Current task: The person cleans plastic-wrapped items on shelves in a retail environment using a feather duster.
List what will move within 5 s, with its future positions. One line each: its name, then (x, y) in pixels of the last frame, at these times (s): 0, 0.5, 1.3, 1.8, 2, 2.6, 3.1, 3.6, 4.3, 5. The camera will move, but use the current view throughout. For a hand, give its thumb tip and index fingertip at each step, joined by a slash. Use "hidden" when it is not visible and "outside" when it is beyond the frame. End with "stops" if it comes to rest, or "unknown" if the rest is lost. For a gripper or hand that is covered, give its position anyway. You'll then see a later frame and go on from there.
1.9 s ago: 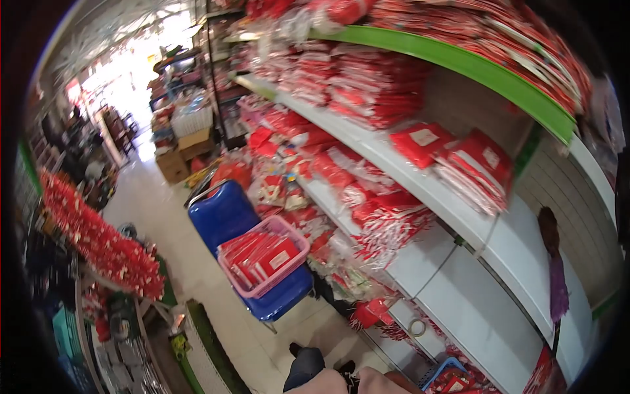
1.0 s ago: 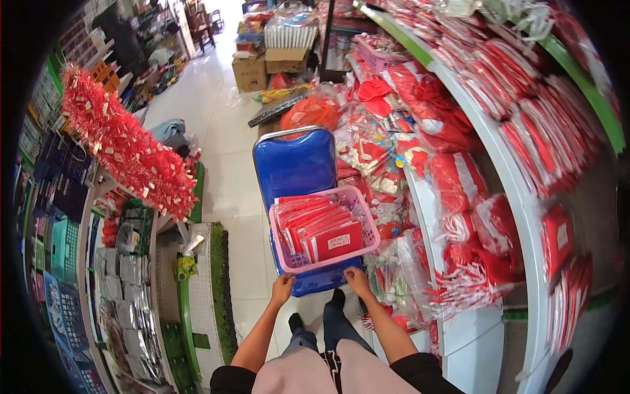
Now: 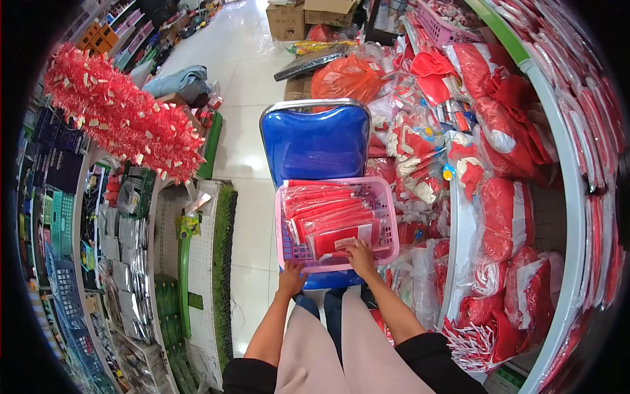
red plastic-wrapped packet with handwritten label: (342, 241) (410, 243) outside hidden hidden hidden outside hidden hidden hidden
left hand: (307, 273)/(305, 264) (347, 239)/(349, 228) outside unknown
right hand: (348, 255)/(348, 248) (438, 261)/(438, 251) outside unknown

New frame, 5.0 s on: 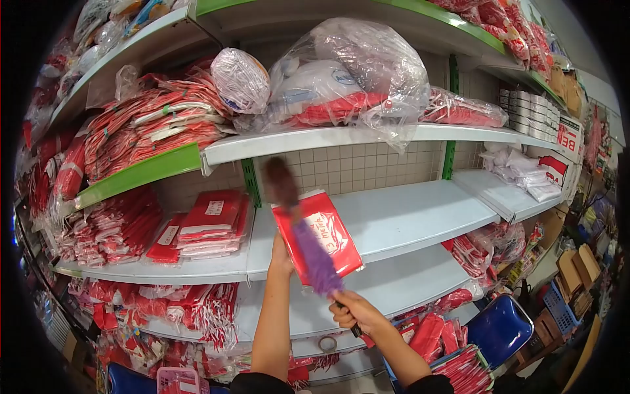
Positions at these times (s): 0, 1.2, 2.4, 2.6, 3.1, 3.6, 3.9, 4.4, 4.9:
red plastic-wrapped packet with handwritten label: (320, 238) (313, 243) (374, 275) (358, 271) (325, 231) (317, 237) stops
purple and brown feather duster: (307, 244) (339, 270) (393, 233) (374, 239) (330, 270) (341, 250) (318, 256) (349, 243) (309, 265)
left hand: (285, 222)/(299, 220) (280, 220)/(299, 218) (373, 258)/(369, 250) (355, 249)/(374, 245) (293, 222)/(319, 216) (289, 220)/(312, 215) stops
right hand: (334, 291)/(338, 302) (353, 328)/(357, 336) (378, 303)/(375, 297) (371, 303)/(368, 315) (363, 331)/(365, 336) (368, 303)/(373, 312) (359, 304)/(366, 316) (358, 297)/(361, 310) (353, 321)/(357, 328)

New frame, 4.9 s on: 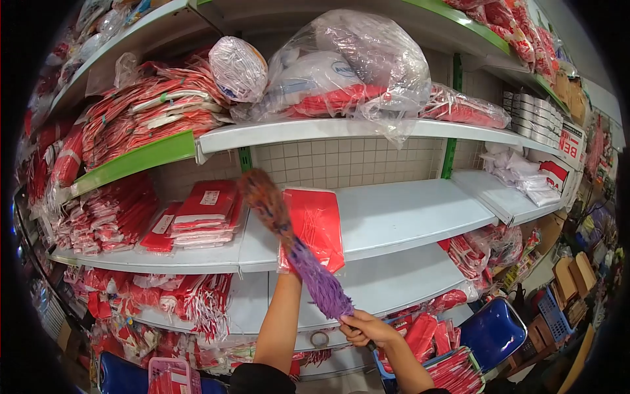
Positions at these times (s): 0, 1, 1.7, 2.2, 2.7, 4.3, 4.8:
red plastic-wrapped packet with handwritten label: (312, 230) (312, 237) (263, 226) (214, 199) stops
purple and brown feather duster: (301, 258) (356, 215) stops
left hand: (284, 217)/(304, 211) (283, 218)/(300, 213) (181, 201)/(184, 197) (169, 214)/(176, 211) (169, 214)/(175, 208) (210, 379)/(211, 374) outside
right hand: (344, 317)/(347, 325) (330, 262)/(342, 226) (253, 240)/(256, 219) (212, 194)/(213, 191) (188, 224)/(192, 212) (281, 377)/(277, 374) (309, 391)/(316, 389)

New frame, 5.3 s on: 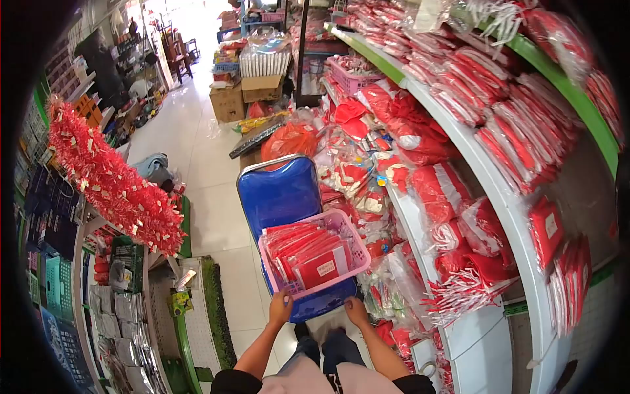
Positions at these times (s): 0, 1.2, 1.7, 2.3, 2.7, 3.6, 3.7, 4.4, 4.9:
red and white plastic-wrapped packet with label: (322, 268) (326, 260) (348, 254) (460, 268) (542, 345) (552, 387) (550, 385) (550, 378) (547, 380)
left hand: (291, 299)/(290, 291) (309, 265)/(308, 259) (349, 246)/(355, 238) (447, 235)/(450, 254) (545, 338)/(544, 329) unknown
right hand: (345, 304)/(347, 300) (322, 280)/(322, 265) (352, 257)/(356, 251) (492, 294)/(490, 284) (538, 393)/(549, 374) unknown

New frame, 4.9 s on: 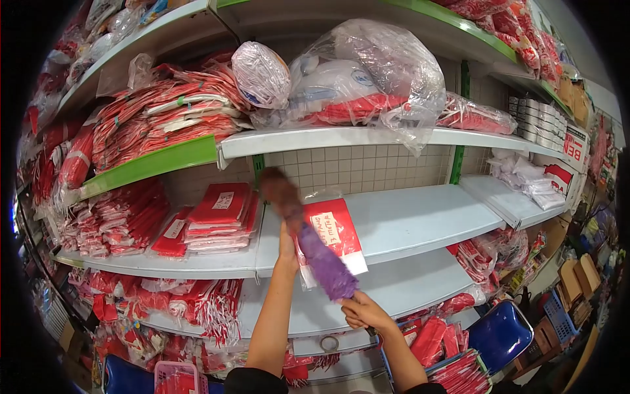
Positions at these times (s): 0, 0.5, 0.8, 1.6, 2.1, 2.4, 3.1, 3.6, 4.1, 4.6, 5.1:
red and white plastic-wrapped packet with label: (330, 237) (320, 240) (323, 240) (319, 240) (318, 242) (320, 242) (370, 279) (355, 269) (308, 240) (312, 242) (303, 243)
purple and brown feather duster: (315, 248) (351, 252) (367, 260) (334, 264) (332, 246) (338, 250) (372, 212) (367, 231) (342, 264) (307, 251) (328, 248)
left hand: (280, 220)/(306, 219) (283, 216)/(308, 216) (281, 217)/(304, 214) (279, 216)/(301, 213) (283, 216)/(306, 215) (287, 217)/(307, 219) (348, 249)/(341, 239) (346, 263)/(351, 242) (283, 220)/(304, 216) (278, 222)/(296, 218) (276, 222)/(294, 219)
right hand: (340, 300)/(346, 304) (342, 314)/(347, 319) (355, 320)/(359, 323) (343, 326)/(350, 329) (345, 301)/(350, 304) (352, 309)/(360, 308) (377, 291)/(375, 286) (353, 302)/(362, 298) (358, 323)/(366, 331) (338, 303)/(344, 308) (349, 301)/(354, 305)

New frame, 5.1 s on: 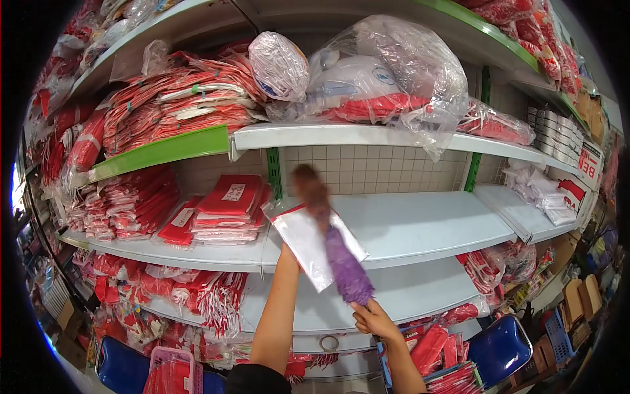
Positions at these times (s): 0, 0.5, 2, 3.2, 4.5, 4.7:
red and white plastic-wrapped packet with label: (312, 241) (312, 241) (321, 247) (213, 184) (201, 192) (201, 191)
purple and brown feather duster: (337, 248) (341, 266) (366, 231) stops
left hand: (286, 218)/(305, 215) (277, 217)/(293, 211) (296, 220)/(312, 219) (188, 208)/(189, 200) (190, 216)/(188, 206) (173, 232)/(175, 223)
right hand: (353, 304)/(358, 309) (354, 329)/(356, 329) (351, 264)/(367, 237) (242, 183)/(238, 184) (203, 234)/(206, 224) (210, 301)/(210, 297)

